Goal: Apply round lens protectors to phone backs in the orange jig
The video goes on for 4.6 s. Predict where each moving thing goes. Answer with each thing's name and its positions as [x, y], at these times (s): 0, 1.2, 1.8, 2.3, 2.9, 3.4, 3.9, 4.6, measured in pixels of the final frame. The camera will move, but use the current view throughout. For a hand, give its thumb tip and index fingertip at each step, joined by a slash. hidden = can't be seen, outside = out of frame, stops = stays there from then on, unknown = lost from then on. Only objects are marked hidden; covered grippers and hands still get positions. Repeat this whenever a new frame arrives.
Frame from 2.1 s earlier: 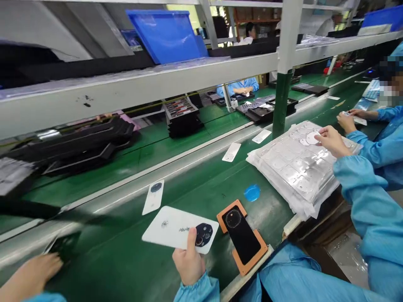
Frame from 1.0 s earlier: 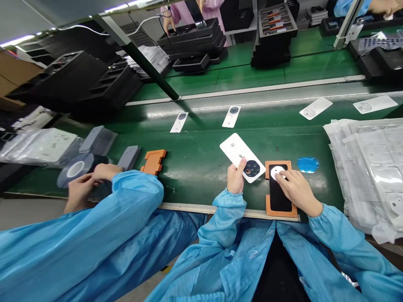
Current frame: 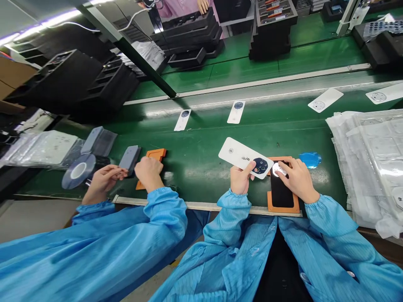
white phone back cover: [246, 158] [269, 166] [279, 165] [276, 167] [272, 178] [284, 182] [283, 185] [288, 182]
left hand: [256, 162]/[254, 162] [271, 169]/[278, 164] [280, 176]/[284, 160] [279, 172]/[280, 160] [270, 177]/[277, 167] [274, 182]/[284, 177] [273, 183]/[280, 176] [276, 192]/[279, 172]
right hand: [278, 170]/[279, 165] [283, 166]/[281, 168] [286, 164]/[282, 164] [287, 162]/[284, 165] [311, 170]/[308, 165] [295, 181]/[283, 175] [291, 184]/[280, 171] [293, 189]/[283, 179]

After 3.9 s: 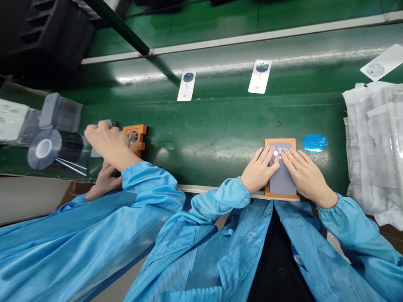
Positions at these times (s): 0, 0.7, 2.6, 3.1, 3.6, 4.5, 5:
white phone back cover: [281, 169] [288, 173] [364, 60] stops
white phone back cover: [260, 76] [260, 76] [265, 81] [240, 131] [230, 138] [266, 147] [262, 148]
round clear lens protector: hidden hidden outside [286, 159] [276, 154] stops
left hand: [271, 168]/[279, 161] [275, 179]/[279, 158] [241, 75]/[246, 70] [236, 127]/[231, 117] [238, 143]/[229, 131] [262, 152]/[271, 146] [256, 151]/[261, 139]
right hand: [292, 170]/[281, 156] [295, 176]/[284, 165] outside [301, 163]/[294, 158] [281, 165]/[275, 159] [275, 156]/[276, 144] [271, 160]/[271, 149]

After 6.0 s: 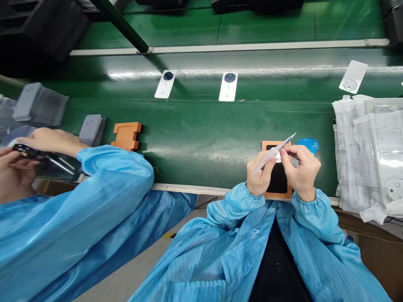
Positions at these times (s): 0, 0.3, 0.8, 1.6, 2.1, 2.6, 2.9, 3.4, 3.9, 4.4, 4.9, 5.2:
white phone back cover: [274, 153] [276, 152] [273, 154] [273, 154] [281, 151] [259, 145] [281, 170] [278, 169] [276, 169] [292, 169] [345, 170] [343, 76]
left hand: [273, 159]/[276, 152] [274, 160]/[278, 152] [272, 159]/[277, 151] [272, 159]/[276, 151] [280, 164]/[282, 149] [256, 154]/[261, 142] [272, 173]/[285, 166] [269, 167]/[273, 165] [265, 177]/[272, 169] [270, 166]/[267, 144] [307, 172]/[300, 172] [287, 89]/[281, 86]
right hand: [283, 152]/[282, 153] [284, 151]/[282, 151] [283, 152]/[283, 152] [285, 153]/[283, 153] [285, 149]/[283, 152] [321, 149]/[324, 155] [298, 174]/[288, 164] [290, 172]/[279, 162] [285, 182]/[278, 161] [301, 176]/[290, 169] [313, 176]/[320, 177] [321, 87]/[322, 94]

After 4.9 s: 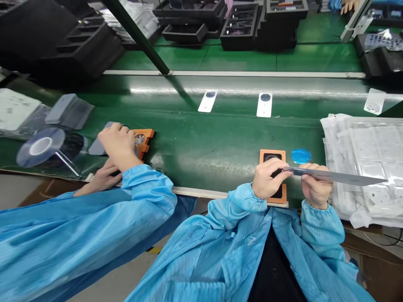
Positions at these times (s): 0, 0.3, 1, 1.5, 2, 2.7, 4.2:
white phone back cover: [331, 175] [327, 99] stops
white phone back cover: [264, 105] [264, 105] [280, 102] [287, 100] [266, 123] [231, 143] [264, 151]
round clear lens protector: hidden hidden hidden outside [322, 177] [270, 162] [270, 161]
left hand: [295, 173]/[291, 174] [281, 108]/[276, 105] unknown
right hand: [301, 177]/[308, 179] [306, 107]/[308, 112] outside outside [322, 183]/[320, 178] [272, 172]/[267, 166] [277, 156]/[276, 158]

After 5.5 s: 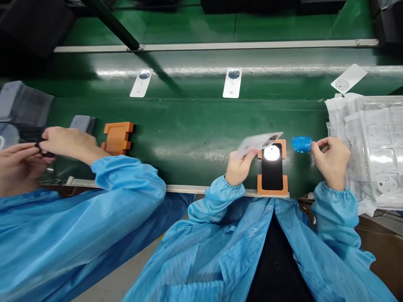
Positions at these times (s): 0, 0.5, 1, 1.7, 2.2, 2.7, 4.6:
white phone back cover: [259, 143] [275, 166] [274, 169] [276, 167] [320, 166] [318, 169] [343, 81]
white phone back cover: [232, 83] [232, 83] [232, 83] [232, 83] [232, 83] [232, 83] [253, 102]
left hand: [256, 150]/[260, 143] [265, 168]/[277, 162] [261, 165]/[273, 158] [265, 176]/[271, 160] [291, 175]/[292, 174] [297, 177]/[293, 178] [231, 106]/[231, 100]
right hand: [313, 146]/[314, 148] [289, 168]/[277, 160] [281, 168]/[272, 154] [288, 178]/[275, 167] [317, 168]/[320, 166] [313, 171]/[313, 169] outside

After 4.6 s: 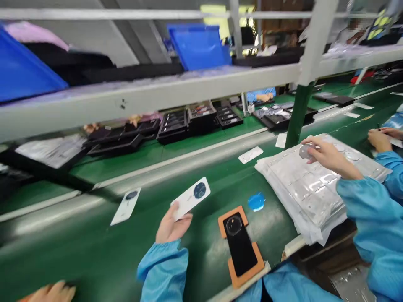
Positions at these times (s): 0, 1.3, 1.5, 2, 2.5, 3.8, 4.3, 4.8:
white phone back cover: [190, 199] [186, 237] [194, 231] [202, 232] [215, 227] [230, 236] stops
round clear lens protector: [307, 151] [222, 229] hidden hidden hidden hidden hidden hidden
left hand: [184, 202]/[183, 197] [215, 225]/[214, 226] [215, 221]/[220, 223] [215, 229]/[227, 218] [228, 228]/[231, 216] [232, 239]/[239, 226] [233, 238]/[238, 227] [235, 249]/[238, 234]
right hand: [305, 150]/[305, 145] [232, 234]/[223, 233] [228, 227]/[227, 227] [228, 221]/[227, 223] [232, 219]/[230, 221] [248, 227]/[236, 224] [247, 231]/[234, 224] [251, 234]/[236, 225]

